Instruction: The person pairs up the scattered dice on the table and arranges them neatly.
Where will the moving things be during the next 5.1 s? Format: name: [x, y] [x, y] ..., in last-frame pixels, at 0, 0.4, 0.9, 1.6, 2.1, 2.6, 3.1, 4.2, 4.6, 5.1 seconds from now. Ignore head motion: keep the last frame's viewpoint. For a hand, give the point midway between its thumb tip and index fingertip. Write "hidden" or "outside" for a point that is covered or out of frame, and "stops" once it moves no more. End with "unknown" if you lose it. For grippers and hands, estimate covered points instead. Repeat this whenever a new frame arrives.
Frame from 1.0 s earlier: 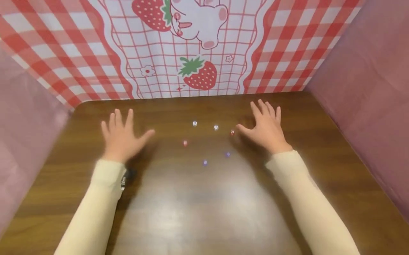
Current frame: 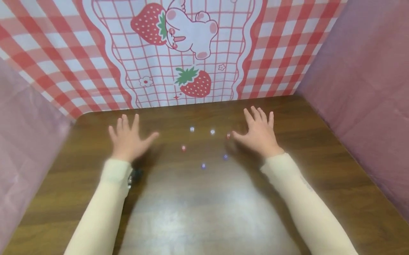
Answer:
right hand: [242, 121] [242, 121] [240, 122] [237, 125] [235, 131] [232, 144] [230, 153] [228, 158] stops

